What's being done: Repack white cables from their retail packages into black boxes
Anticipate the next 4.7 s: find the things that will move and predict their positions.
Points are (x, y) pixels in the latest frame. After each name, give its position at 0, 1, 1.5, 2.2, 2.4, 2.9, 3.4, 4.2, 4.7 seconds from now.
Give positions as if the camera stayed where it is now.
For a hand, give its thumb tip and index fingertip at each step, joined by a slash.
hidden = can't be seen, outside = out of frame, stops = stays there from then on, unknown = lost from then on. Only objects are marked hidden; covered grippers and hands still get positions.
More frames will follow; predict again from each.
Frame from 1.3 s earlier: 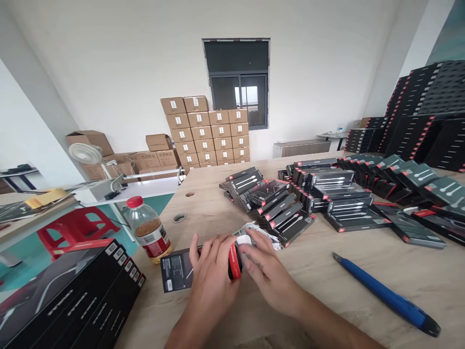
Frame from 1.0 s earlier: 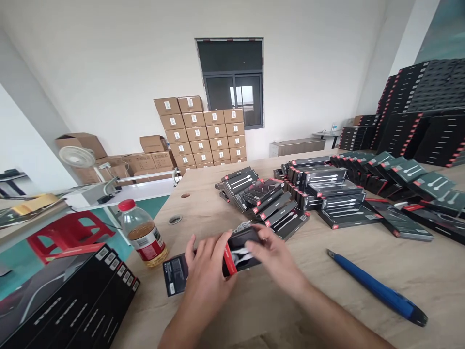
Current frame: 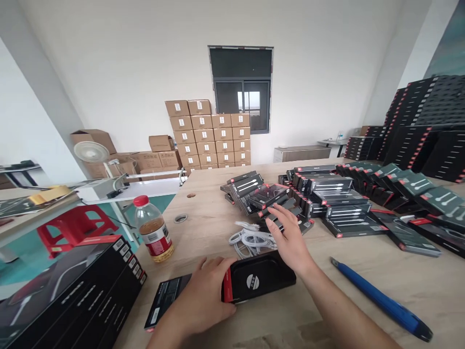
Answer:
black retail box with red stripe: (185, 294) (224, 256) (228, 269) (242, 287) (241, 288) (242, 287) (249, 257) (4, 314) (15, 304)
left hand: (227, 305)/(242, 262) (233, 263)/(229, 246) (223, 250)/(211, 235) (225, 274)/(232, 268) (221, 272)/(234, 268) (219, 278)/(232, 280) (239, 297)/(225, 234) (39, 311)/(63, 255) (54, 295)/(76, 246)
right hand: (270, 220)/(268, 211) (258, 246)/(247, 233) (247, 277)/(251, 236) (258, 274)/(255, 262) (258, 267)/(250, 260) (262, 280)/(250, 275) (269, 242)/(265, 229) (248, 278)/(236, 283) (249, 284)/(237, 292)

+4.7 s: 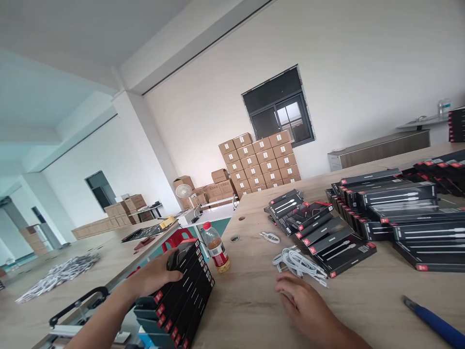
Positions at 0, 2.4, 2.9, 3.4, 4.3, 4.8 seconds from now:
left hand: (179, 271)/(184, 249) (168, 298)/(147, 281) unknown
right hand: (285, 294)/(275, 299) (288, 308)/(278, 312) (288, 308)/(279, 313) (288, 309)/(280, 316) (289, 310)/(282, 319) (289, 310)/(283, 320)

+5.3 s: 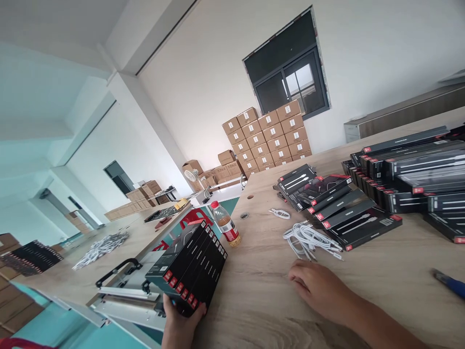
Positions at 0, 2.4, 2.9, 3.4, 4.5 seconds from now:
black retail box with red stripe: (366, 228) (380, 248) (282, 250) (267, 241) (258, 237)
blue utility knife: (450, 284) (450, 284) (450, 284) (441, 251) (274, 253)
left hand: (202, 296)/(176, 284) (308, 258)/(309, 269) (290, 257)/(300, 243) (255, 225)/(268, 229) (245, 226)/(262, 225)
right hand: (300, 280)/(293, 288) (387, 270)/(366, 246) unknown

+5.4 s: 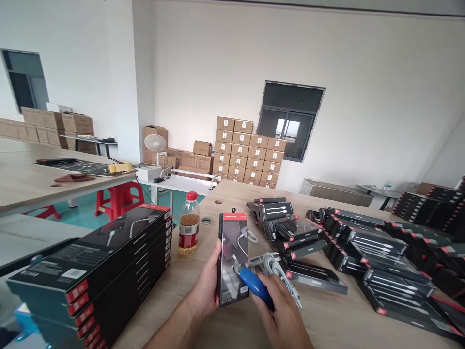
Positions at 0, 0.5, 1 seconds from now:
black retail box with red stripe: (233, 258) (255, 297) (229, 252)
blue utility knife: (255, 285) (286, 264) (267, 280)
left hand: (228, 239)/(247, 249) (249, 257)/(265, 295) (225, 239)/(238, 242)
right hand: (259, 292)/(254, 275) (282, 276)/(282, 258) (266, 287)/(263, 272)

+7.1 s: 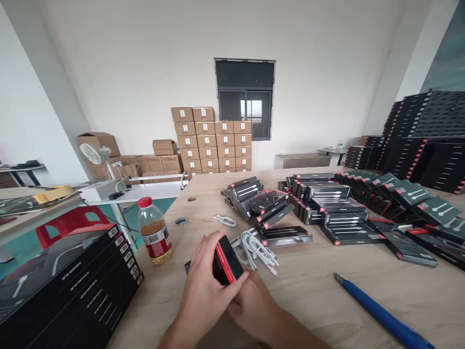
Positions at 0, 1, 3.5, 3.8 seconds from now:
black retail box with red stripe: (218, 262) (207, 271) (206, 290) (213, 282)
left hand: (240, 268)/(225, 231) (234, 280)/(252, 256) (251, 314)/(255, 269) (244, 302)/(255, 265)

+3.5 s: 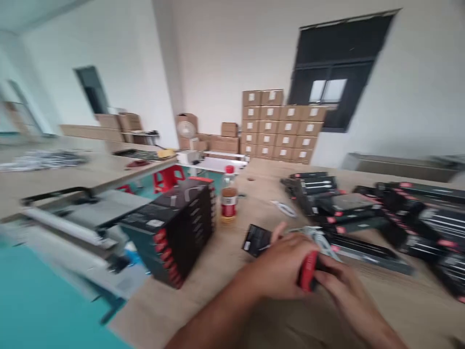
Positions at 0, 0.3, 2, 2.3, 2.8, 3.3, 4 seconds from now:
black retail box with red stripe: (276, 254) (283, 250) (242, 256) (239, 257) (239, 257) (239, 257) (246, 254)
black plastic insert tray: hidden hidden (327, 256) (315, 252) (304, 249) (314, 241) (326, 235)
coiled white cable: hidden hidden (328, 255) (315, 251) (338, 232) hidden hidden
left hand: (321, 298)/(334, 260) (312, 283)/(335, 257) (295, 248)/(294, 215) (304, 244)/(300, 232) (286, 237)/(289, 228) (290, 229)/(289, 218) (273, 263)/(277, 243)
right hand: (312, 270)/(308, 266) (325, 270)/(316, 265) (366, 233)/(365, 242) (350, 241)/(355, 229) (363, 236)/(358, 243) (366, 232)/(357, 220) (364, 234)/(359, 226)

